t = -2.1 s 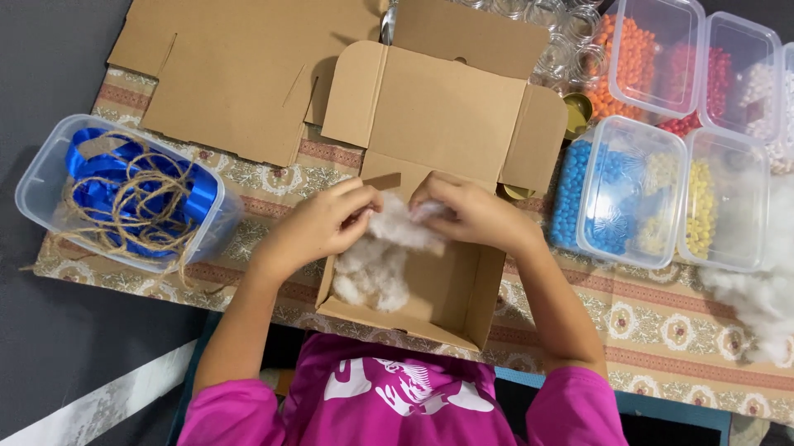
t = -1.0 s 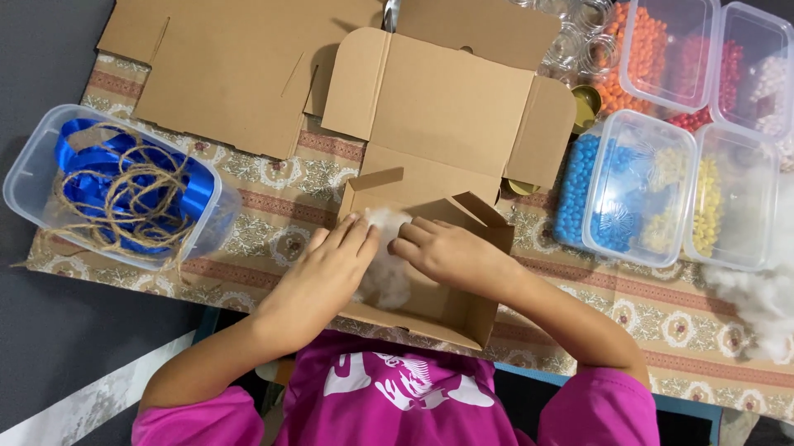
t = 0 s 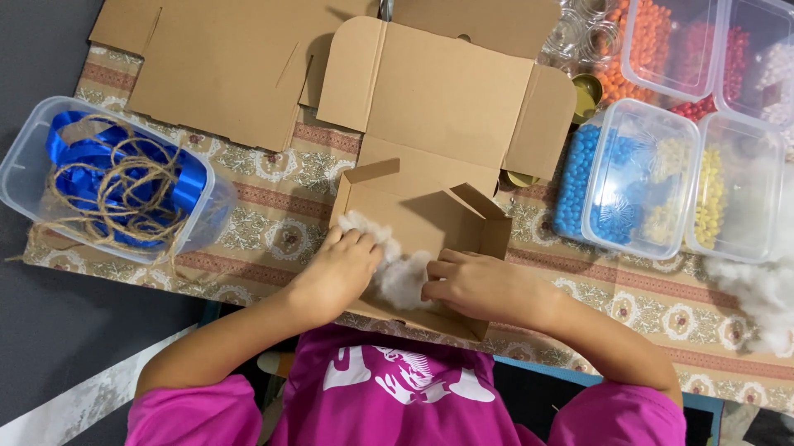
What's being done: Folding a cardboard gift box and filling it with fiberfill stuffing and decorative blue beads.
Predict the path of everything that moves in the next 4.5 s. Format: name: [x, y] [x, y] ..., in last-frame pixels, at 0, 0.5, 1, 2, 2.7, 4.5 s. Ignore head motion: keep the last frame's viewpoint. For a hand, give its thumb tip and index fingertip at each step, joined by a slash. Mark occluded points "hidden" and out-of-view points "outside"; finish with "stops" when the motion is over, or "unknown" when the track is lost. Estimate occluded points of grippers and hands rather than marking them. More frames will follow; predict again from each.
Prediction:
white fiberfill tuft: [403, 278] [398, 284] [412, 284] [406, 281] [418, 286] [418, 286]
left hand: [371, 269]/[372, 257] [365, 272]/[394, 263] [394, 303]/[406, 305] [360, 285]/[370, 288] [365, 277]/[395, 251] [410, 243]/[432, 224]
right hand: [442, 296]/[437, 297] [431, 282]/[419, 283] [440, 293]/[425, 296] [444, 303]/[442, 303] outside outside

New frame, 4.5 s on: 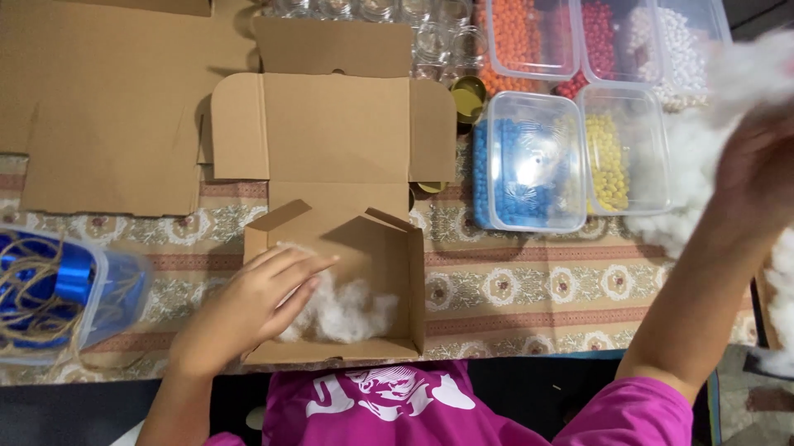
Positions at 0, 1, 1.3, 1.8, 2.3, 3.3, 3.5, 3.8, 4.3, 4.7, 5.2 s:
white fiberfill tuft: [349, 311] [349, 311] [349, 311] [349, 311] [349, 311] [349, 311] [349, 311] [348, 316] [347, 323] stops
white fiberfill tuft: [753, 72] [344, 253] [344, 261] [343, 258] [345, 258] [362, 278] [361, 279] [357, 268] [363, 273] stops
left hand: [312, 288]/[333, 263] [307, 264]/[310, 245] [346, 289]/[336, 240] [322, 262]/[318, 259] [325, 258]/[318, 257] [339, 293]/[355, 267] [340, 297]/[353, 268] [329, 325]/[343, 313] [327, 337]/[321, 342] [330, 330]/[329, 333] [318, 337]/[324, 341]
right hand: [776, 118]/[791, 101] [373, 243]/[350, 231] [362, 274]/[360, 249] [364, 262]/[367, 242] [357, 269]/[355, 248] [387, 292]/[393, 282] [393, 297]/[393, 294] [360, 330]/[359, 329] [382, 318]/[386, 327] [358, 323]/[358, 326] [370, 320]/[371, 324]

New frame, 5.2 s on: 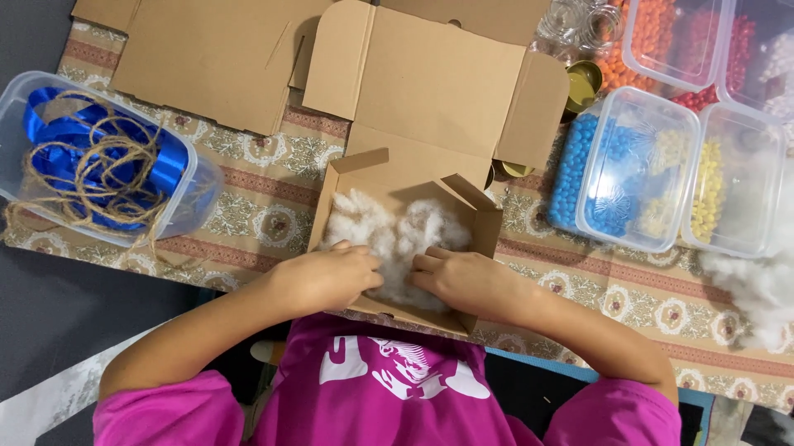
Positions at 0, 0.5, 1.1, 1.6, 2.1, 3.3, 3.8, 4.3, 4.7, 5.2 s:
open cardboard gift box: [418, 171] [418, 171] [418, 171] [418, 171] [418, 171] outside outside outside outside outside
white fiberfill tuft: [396, 282] [401, 282] [401, 282] [401, 282] [401, 282] [251, 21] [234, 11] outside outside outside
white fiberfill tuft: [426, 230] [418, 226] [423, 230] [413, 240] [428, 233] outside outside outside stops
left hand: [359, 285]/[364, 290] [373, 275]/[389, 276] [372, 246]/[392, 237] [357, 270]/[386, 222] [330, 322]/[331, 253] [143, 23]/[164, 28] [144, 23]/[144, 21] [137, 8]/outside [169, 171]/[160, 179] [401, 212]/[408, 202]
right hand: [424, 281]/[422, 286] [438, 267]/[424, 263] [458, 259]/[457, 258] [437, 274]/[426, 243] [553, 99]/[565, 51] unknown

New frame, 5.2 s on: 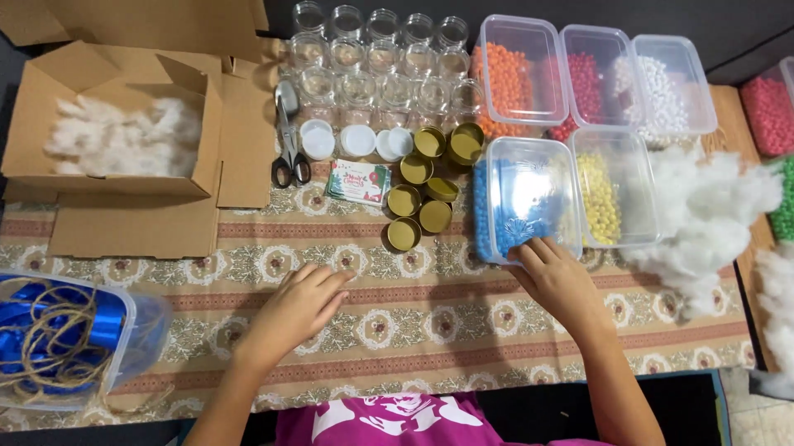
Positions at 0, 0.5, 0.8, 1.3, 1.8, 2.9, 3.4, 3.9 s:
clear tub of blue beads: [525, 203] [495, 270] [488, 280] [491, 273] [491, 266] [494, 264] [494, 266] [487, 266]
clear plastic tub lid: [533, 201] [503, 269] [492, 279] [496, 273] [496, 264] [503, 262] [560, 209] [628, 324]
left hand: [343, 297]/[349, 284] [424, 325]/[429, 246] [427, 344]/[428, 249] [471, 345]/[440, 257] [472, 338]/[437, 257] [465, 332]/[463, 273] [470, 340]/[465, 304] [454, 336]/[453, 299]
right hand: [509, 269]/[515, 260] [492, 351]/[485, 339] [448, 370]/[461, 325] [455, 344]/[454, 313] [452, 337]/[456, 308] [476, 326]/[473, 291] [613, 242]/[615, 234] [622, 385]/[625, 371]

